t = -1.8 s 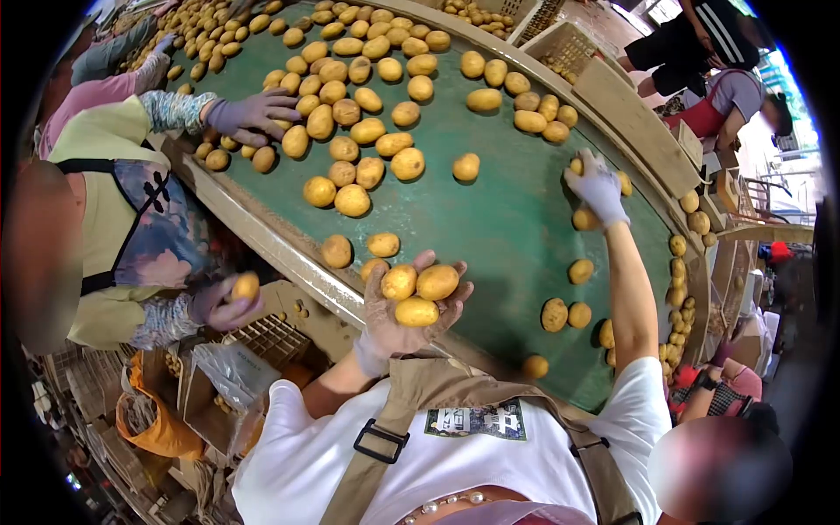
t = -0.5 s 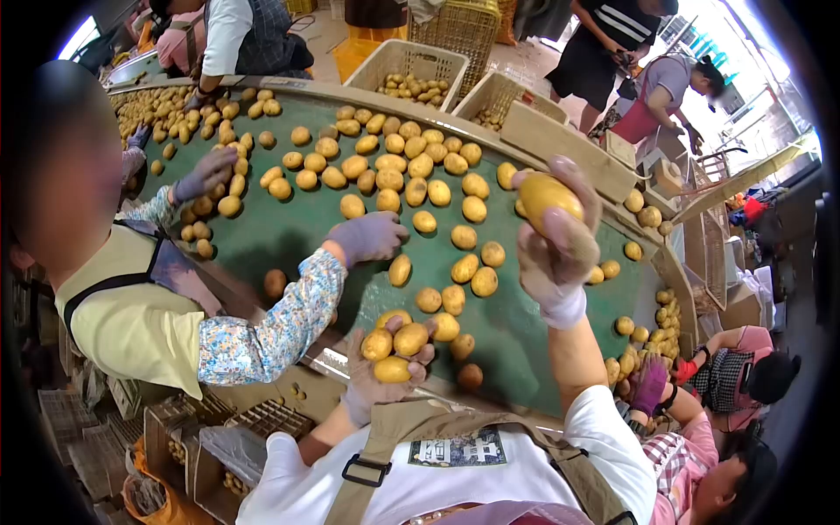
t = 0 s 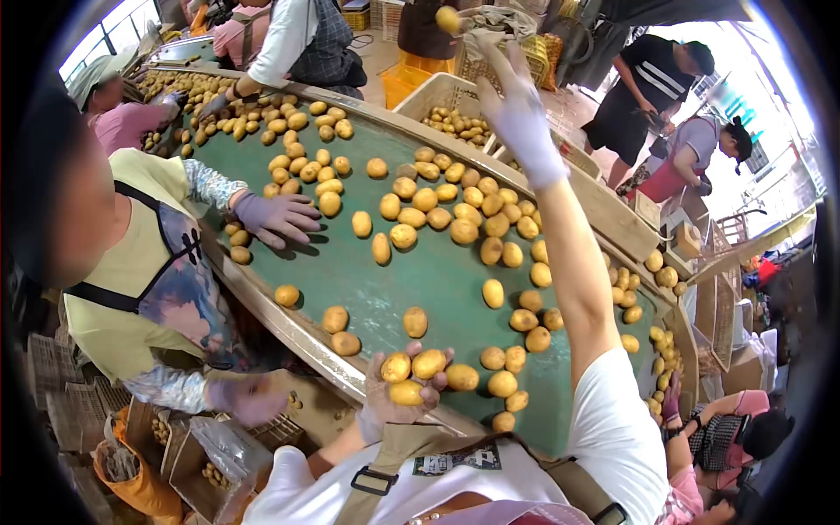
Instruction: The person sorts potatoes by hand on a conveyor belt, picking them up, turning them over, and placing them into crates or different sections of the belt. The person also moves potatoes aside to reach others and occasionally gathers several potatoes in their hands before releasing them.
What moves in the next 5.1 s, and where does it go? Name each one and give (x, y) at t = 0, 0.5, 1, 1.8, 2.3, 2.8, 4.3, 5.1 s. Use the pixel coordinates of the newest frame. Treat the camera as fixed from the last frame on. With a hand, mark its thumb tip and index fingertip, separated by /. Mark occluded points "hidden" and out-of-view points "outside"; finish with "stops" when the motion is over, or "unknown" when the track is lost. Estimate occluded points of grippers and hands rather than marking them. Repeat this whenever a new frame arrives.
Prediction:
handful of three yellow potatoes: (411, 375) (396, 342) (327, 301) (191, 344) outside hidden hidden hidden
left hand: (372, 351)/(411, 343) (369, 308)/(411, 311) (299, 273)/(336, 268) (173, 352)/(181, 336) outside (267, 271)/(276, 253) (248, 210)/(248, 204) (307, 218)/(334, 205)
right hand: (478, 97)/(499, 48) (489, 334)/(503, 303) (430, 260)/(441, 228) (351, 218)/(350, 202) (292, 251)/(282, 233) (392, 225)/(410, 199) (334, 221)/(356, 197) (343, 156)/(371, 138)

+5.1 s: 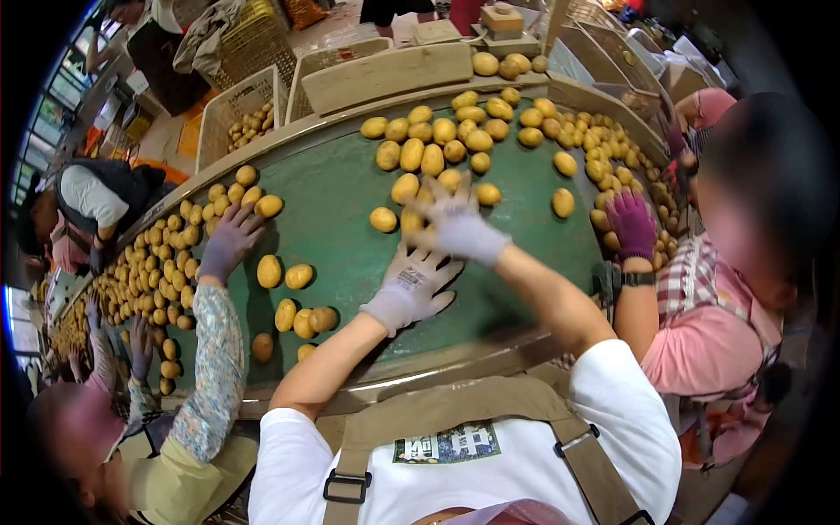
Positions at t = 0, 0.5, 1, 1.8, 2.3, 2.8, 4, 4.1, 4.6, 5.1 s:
handful of yellow potatoes: hidden hidden (338, 277) (373, 343) (337, 363) (274, 362) (192, 379) (185, 369) (145, 384) (141, 381)
left hand: (446, 292)/(455, 264) (371, 323)/(369, 292) (342, 298)/(338, 270) (353, 315)/(368, 303) (319, 331)/(341, 318) (262, 336)/(278, 315) (178, 354)/(197, 329) (170, 349)/(189, 332) (133, 374)/(139, 356) (134, 371)/(135, 355)
right hand: (419, 224)/(420, 190) (434, 159)/(442, 120) (458, 175)/(446, 160) (476, 166)/(465, 142) (381, 251)/(377, 219) (313, 171)/(321, 138) (169, 316)/(176, 303) (175, 330)/(174, 310) (184, 359)/(167, 346) (175, 327)/(167, 325)

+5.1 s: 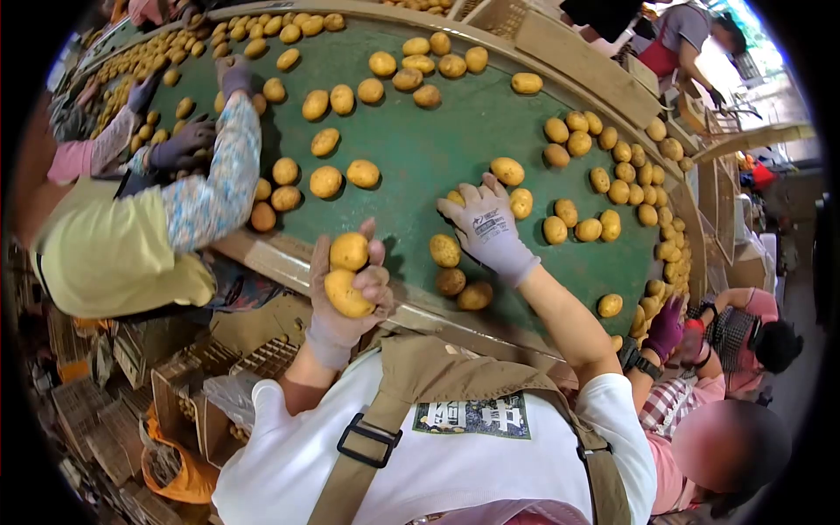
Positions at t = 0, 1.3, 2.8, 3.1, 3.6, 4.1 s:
handful of yellow potatoes: (348, 274) (310, 211) (140, 178) (91, 169) (67, 130) hidden
left hand: (323, 238)/(367, 220) (285, 148)/(287, 113) (176, 202)/(219, 164) (127, 180)/(155, 137) (104, 151)/(135, 118) (72, 172)/(97, 110)
right hand: (460, 222)/(441, 205) (384, 221)/(397, 165) (403, 47)/(412, 24) (290, 66)/(286, 35) (230, 25)/(243, 5) (106, 118)/(141, 82)

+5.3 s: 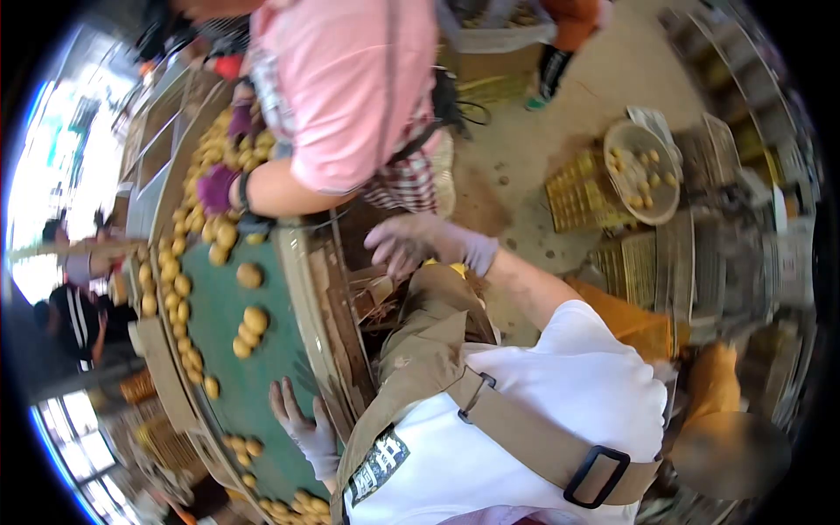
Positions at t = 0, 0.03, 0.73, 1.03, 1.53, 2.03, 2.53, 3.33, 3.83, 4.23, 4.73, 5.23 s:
blemished yellow potato: hidden hidden hidden hidden hidden outside outside (251, 447) outside outside outside outside
left hand: (318, 399)/(287, 377) (320, 408)/(290, 390) (355, 522)/outside outside outside outside outside outside outside outside outside outside
right hand: (399, 226)/(376, 241) (368, 258)/(350, 271) (197, 415)/(193, 406) (272, 489)/(259, 493) (258, 494)/(249, 492) outside outside (244, 466)/(227, 480) outside outside outside outside

